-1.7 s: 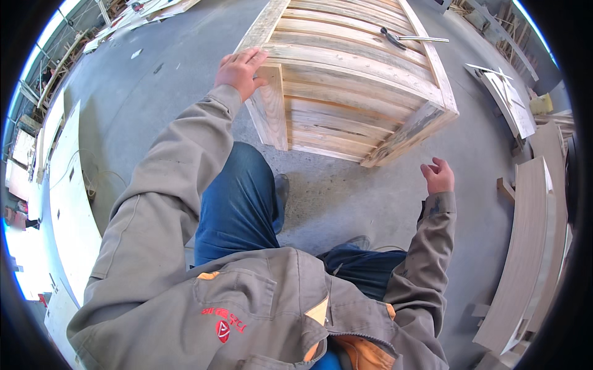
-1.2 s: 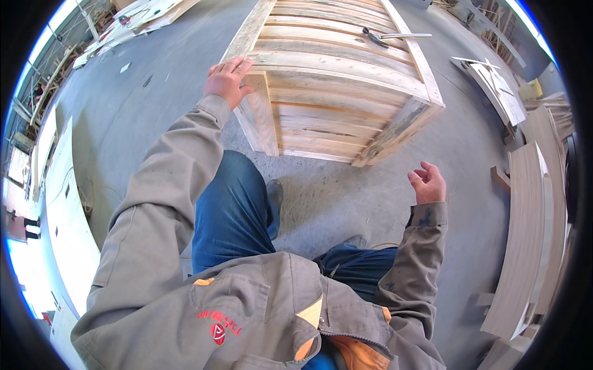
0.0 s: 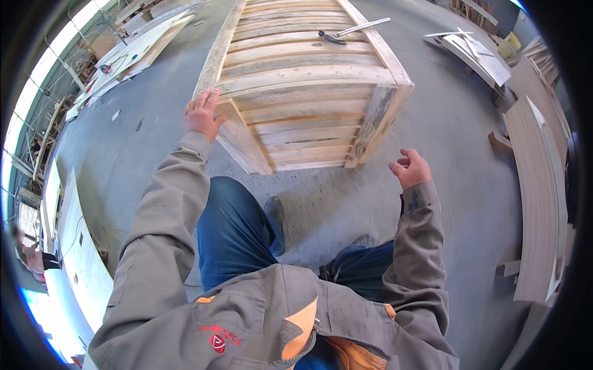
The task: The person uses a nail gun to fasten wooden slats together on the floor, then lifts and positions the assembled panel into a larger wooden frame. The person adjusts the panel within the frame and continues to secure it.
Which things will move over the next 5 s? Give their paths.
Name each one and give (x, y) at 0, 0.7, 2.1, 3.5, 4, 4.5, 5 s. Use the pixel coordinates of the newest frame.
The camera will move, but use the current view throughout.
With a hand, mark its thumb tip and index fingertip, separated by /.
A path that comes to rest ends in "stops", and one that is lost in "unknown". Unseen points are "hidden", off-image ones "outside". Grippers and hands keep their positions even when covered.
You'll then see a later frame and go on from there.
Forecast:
left hand: (222, 118)/(218, 91) (217, 115)/(214, 88) (210, 116)/(208, 89) (209, 116)/(208, 88) (211, 117)/(208, 89) (221, 118)/(216, 89) (223, 121)/(209, 88)
right hand: (392, 165)/(402, 152) (392, 162)/(403, 149) (417, 153)/(429, 146) (410, 154)/(422, 146) (409, 153)/(421, 144) (410, 159)/(419, 149) (402, 162)/(411, 151)

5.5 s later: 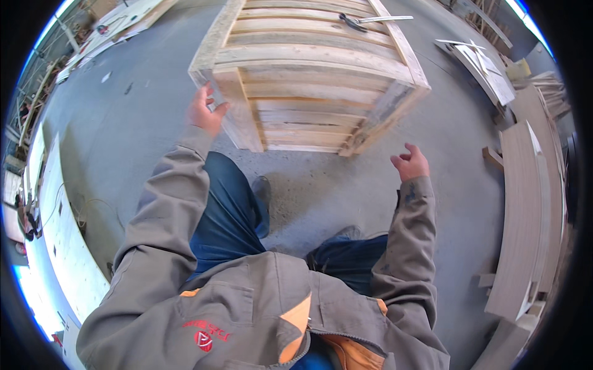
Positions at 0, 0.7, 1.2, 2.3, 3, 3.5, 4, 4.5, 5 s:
slatted wooden end panel: (310, 109) (310, 109) (310, 109) (310, 109) (310, 109) (310, 109) (310, 104) (313, 133) (312, 142)
left hand: (227, 105)/(208, 82) (208, 102)/(195, 86) (243, 103)/(223, 80) (233, 105)/(218, 81) (225, 104)/(210, 81) (223, 101)/(204, 74) (223, 96)/(209, 75) (218, 131)/(202, 118) (222, 144)/(206, 130)
right hand: (394, 158)/(407, 145) (374, 131)/(391, 115) (391, 139)/(405, 126) (390, 142)/(407, 132) (387, 140)/(404, 132) (387, 138)/(404, 131) (385, 121)/(402, 116) (423, 146)/(427, 144) (412, 148)/(417, 144)

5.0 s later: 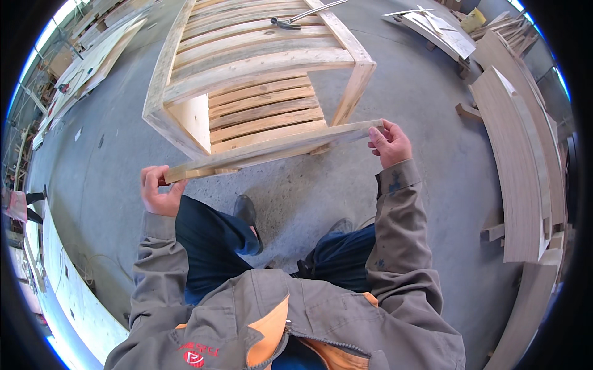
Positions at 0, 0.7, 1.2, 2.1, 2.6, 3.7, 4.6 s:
slatted wooden end panel: (273, 151) (272, 152) (274, 152) (274, 152) (275, 152) (271, 148) (265, 121)
left hand: (186, 178)/(168, 170) (189, 182)/(168, 171) (188, 181)/(168, 171) (184, 180)/(167, 171) (185, 182)/(167, 173) (183, 173)/(164, 161) (180, 124)/(171, 118)

